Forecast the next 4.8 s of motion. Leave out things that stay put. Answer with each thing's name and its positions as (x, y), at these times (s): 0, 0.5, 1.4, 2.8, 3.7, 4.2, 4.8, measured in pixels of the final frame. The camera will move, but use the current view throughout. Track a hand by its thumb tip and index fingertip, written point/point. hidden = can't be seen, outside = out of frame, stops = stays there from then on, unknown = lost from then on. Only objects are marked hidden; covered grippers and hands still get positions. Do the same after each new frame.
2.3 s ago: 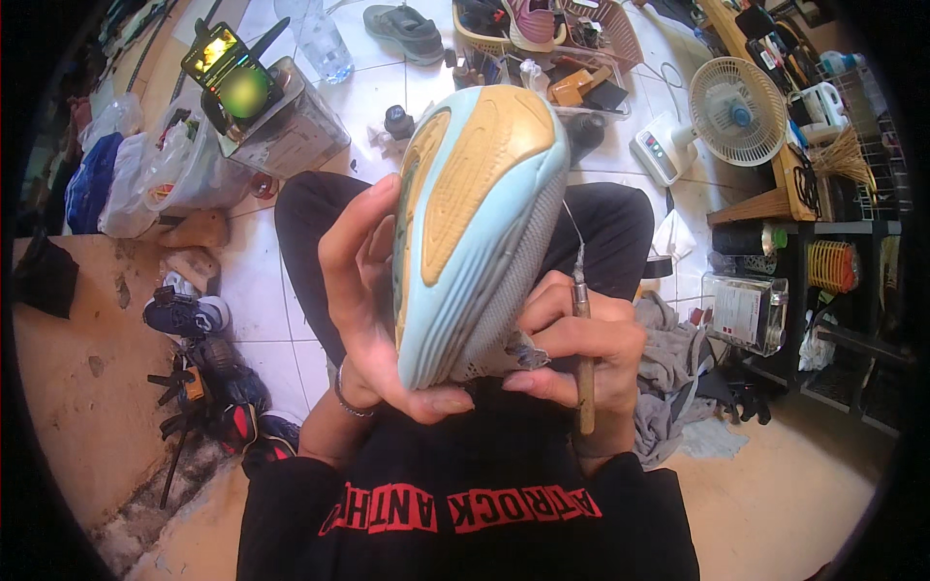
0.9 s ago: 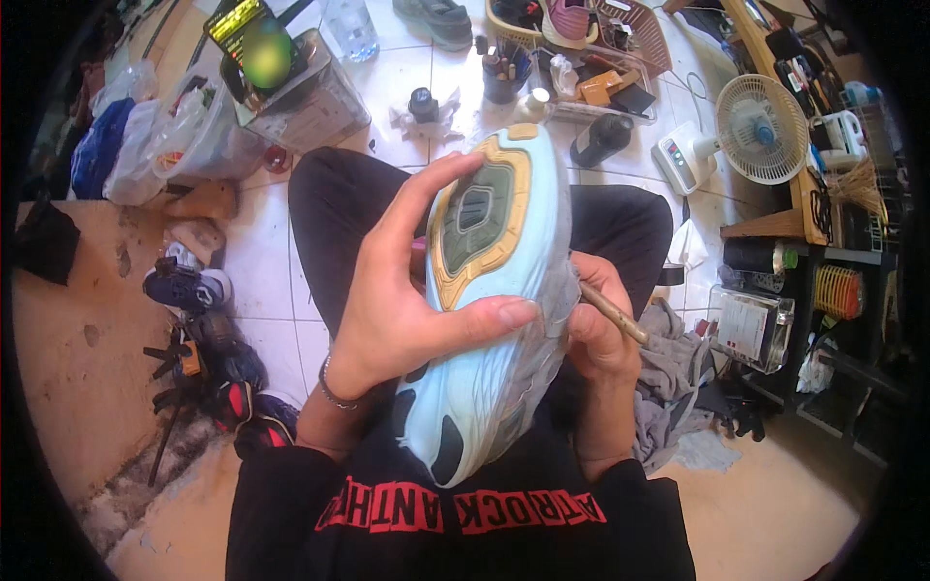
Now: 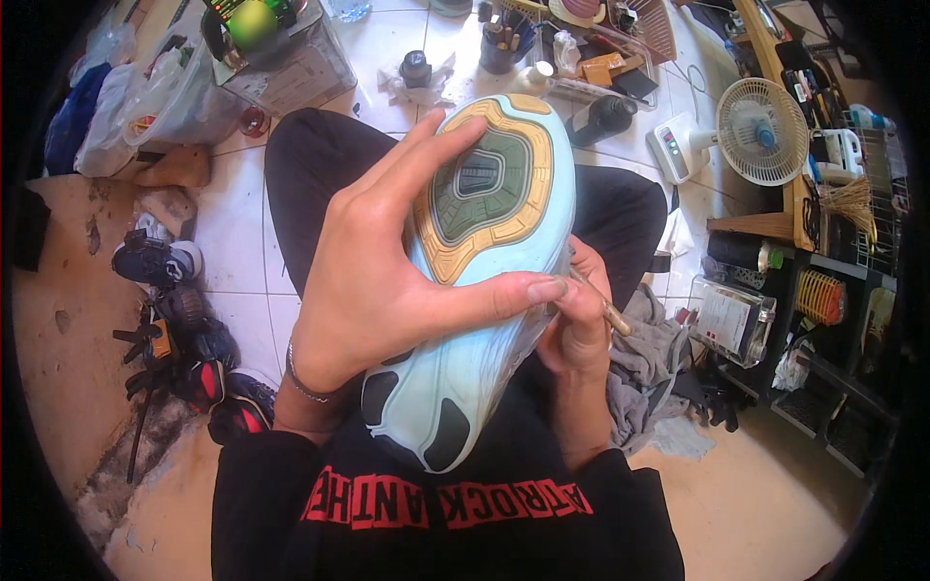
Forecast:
gray sneaker with light blue sole: (480, 276) (482, 274) (484, 268) (360, 279) (565, 379) (565, 337) (567, 357)
palette knife with wooden handle: (602, 305) (593, 297) (576, 321) (654, 467) (727, 325) (719, 326) (712, 308)
left hand: (515, 289)/(477, 131) (512, 278)/(477, 127) (485, 256)/(462, 126) (349, 312)/(355, 216) (474, 403)/(512, 308) (519, 386)/(555, 438) (513, 405)/(572, 425)
right hand: (561, 286)/(506, 223) (559, 286)/(523, 224) (495, 363)/(516, 252) (540, 440)/(645, 412) (615, 366)/(650, 342) (600, 329)/(639, 323) (605, 337)/(634, 316)

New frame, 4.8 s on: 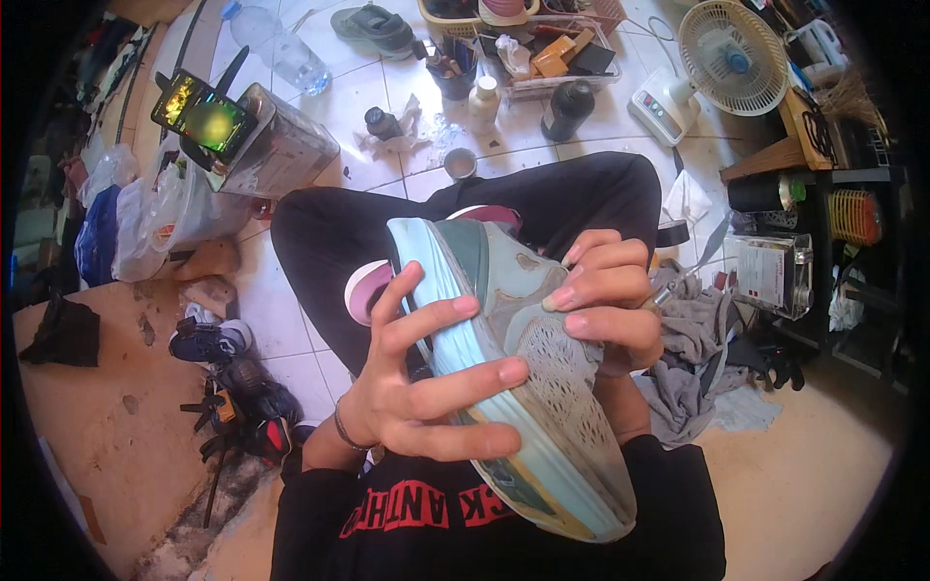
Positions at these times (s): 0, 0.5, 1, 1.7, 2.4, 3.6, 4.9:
gray sneaker with light blue sole: (516, 370) (521, 376) (533, 389) (546, 413) (551, 409) (517, 378) (533, 413)
palette knife with wooden handle: (671, 286) (685, 303) (693, 317) (717, 355) (716, 376) (698, 337) (632, 300)
right hand: (553, 345)/(572, 319) (559, 356)/(587, 339) (569, 355)/(594, 353) (581, 355)/(619, 375) (588, 379)/(629, 408) (558, 371)/(577, 378) (577, 387)/(565, 347)

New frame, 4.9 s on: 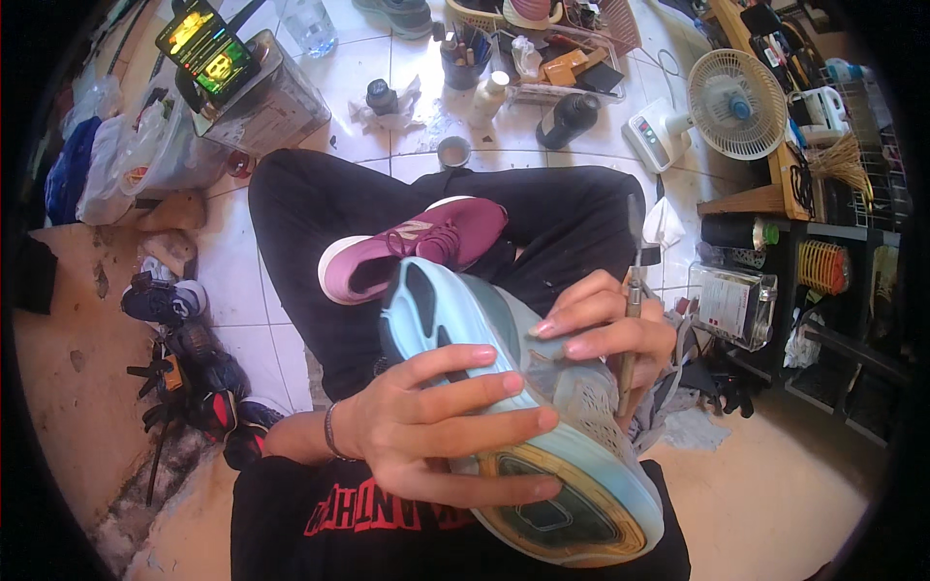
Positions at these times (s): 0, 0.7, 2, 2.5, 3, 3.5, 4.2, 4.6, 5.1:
gray sneaker with light blue sole: (526, 407) (519, 419) (523, 406) (520, 404) (512, 400) (464, 340) (496, 406) (499, 395) (489, 379)
palette knife with wooden handle: (634, 305) (624, 307) (659, 303) (660, 307) (674, 302) (676, 298) (679, 293) (669, 270) (649, 264)
left hand: (515, 458)/(545, 478) (508, 505)/(537, 522) (508, 492)/(534, 514) (484, 411)/(506, 414) (481, 404)/(474, 418) (470, 341)/(466, 330) (482, 397)/(455, 423) (477, 395)/(453, 417) (473, 386)/(454, 410)
right hand: (572, 384)/(564, 343) (551, 380)/(541, 361) (583, 381)/(578, 378) (578, 377)/(566, 364) (583, 379)/(581, 360) (527, 291)/(520, 297) (609, 370)/(585, 323) (597, 358)/(571, 310) (545, 323)/(545, 295)

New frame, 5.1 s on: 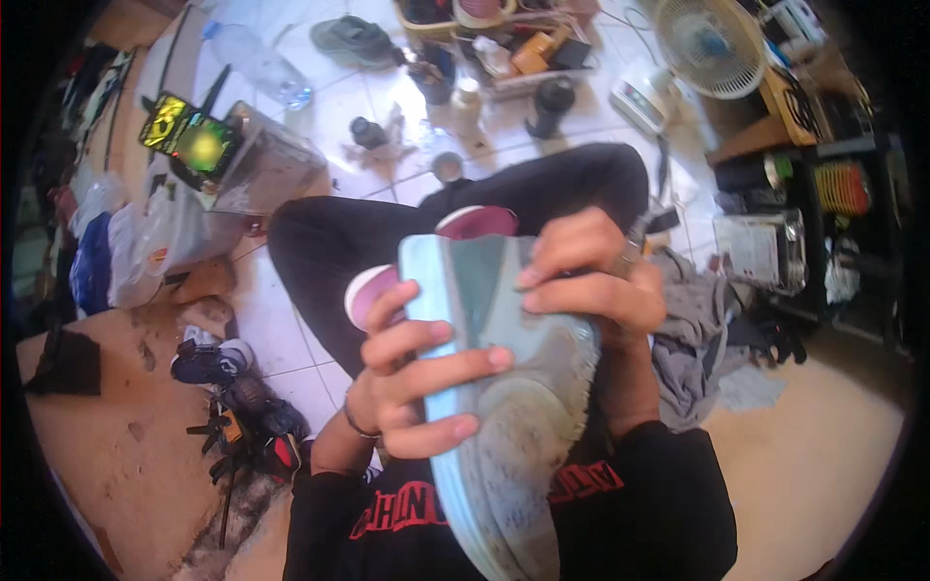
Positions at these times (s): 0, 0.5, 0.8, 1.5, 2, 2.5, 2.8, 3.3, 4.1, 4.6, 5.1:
gray sneaker with light blue sole: (497, 385) (515, 382) (451, 383) (422, 263) (442, 274) (440, 279) (440, 264) (392, 274) (541, 196) outside outside
palette knife with wooden handle: (635, 240) (655, 239) (622, 216) (555, 231) (561, 232) (635, 247) (593, 263) (614, 250) (682, 280) outside hidden
left hand: (492, 392)/(465, 419) (498, 395)/(469, 418) (473, 356)/(418, 347) (396, 329)/(411, 265) (379, 299)/(411, 237) (357, 289)/(408, 230) (414, 322)/(394, 235) (470, 393)/(427, 293) (389, 375)/(324, 246) (339, 268)/(342, 271) (334, 278)/(340, 286)
right hand: (541, 322)/(535, 295) (552, 316)/(551, 291) (523, 290)/(529, 261) (491, 244)/(511, 231) (504, 257)/(520, 249) (570, 296)/(572, 267) (523, 342)/(532, 286) (585, 372)/(568, 301) (586, 309)/(615, 275) outside outside

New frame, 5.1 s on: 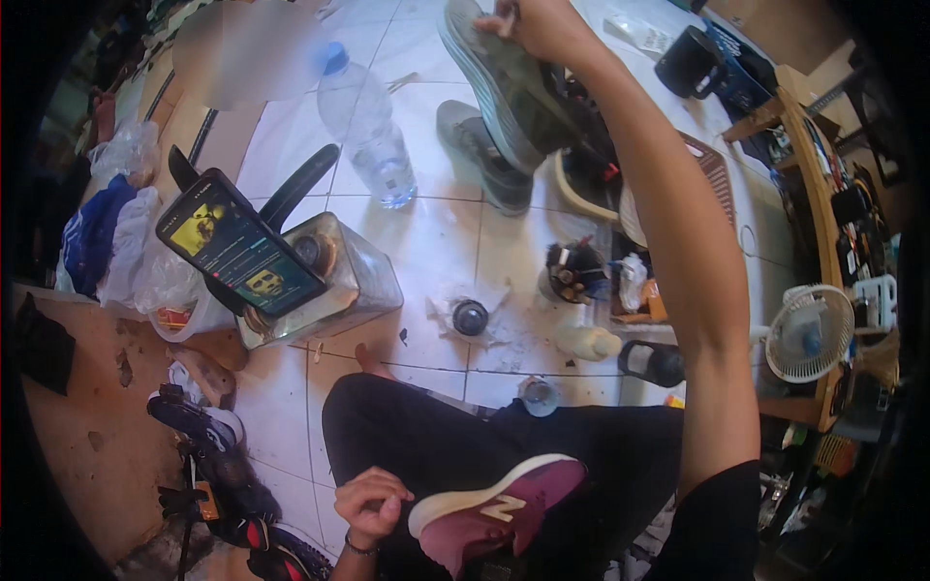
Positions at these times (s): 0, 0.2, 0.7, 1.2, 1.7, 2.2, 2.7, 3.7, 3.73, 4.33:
gray sneaker with light blue sole: (509, 84) (458, 49) (385, 69) stops
palette knife with wooden handle: hidden hidden hidden hidden (628, 492) (636, 578) outside outside outside outside
maroon New Balance sneaker: (494, 516) (494, 516) (494, 516) (510, 517) (521, 547) outside outside outside outside outside
left hand: (398, 494)/(397, 493) (398, 494)/(397, 495) (400, 486)/(402, 486) (487, 514)/(484, 478) (488, 562)/(504, 515) outside/(483, 560) outside outside outside outside/(541, 558)
right hand: (489, 24)/(503, 23) outside unknown

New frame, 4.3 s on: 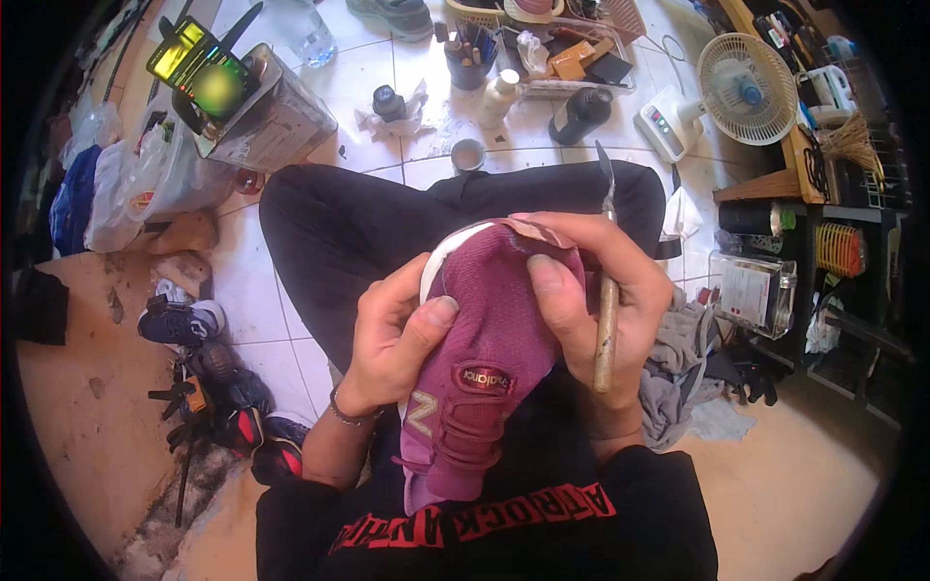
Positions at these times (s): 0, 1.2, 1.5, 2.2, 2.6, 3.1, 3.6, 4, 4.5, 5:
palette knife with wooden handle: (607, 269) (575, 201) (606, 234) (582, 242) (589, 261) (591, 189) (568, 158) (553, 168) (561, 167) (571, 165)
maroon New Balance sneaker: (480, 356) (494, 307) (505, 347) (491, 352) (437, 350) (386, 321) (387, 275) (369, 333) (422, 380) (495, 451)
left hand: (451, 307)/(473, 249) (455, 260)/(470, 242) (458, 302)/(467, 255) (443, 308)/(455, 237) (402, 225)/(400, 211) (332, 218)/(354, 218) (341, 214)/(363, 211) (320, 216)/(336, 208) (363, 235)/(375, 231) (473, 350)/(442, 272)
right hand: (530, 267)/(532, 219) (527, 190)/(519, 202) (568, 239)/(534, 230) (495, 286)/(499, 225) (524, 260)/(513, 221) (554, 193)/(546, 188) (558, 136)/(529, 159) (538, 141)/(517, 164) (540, 154)/(517, 159) (561, 144)/(522, 169)

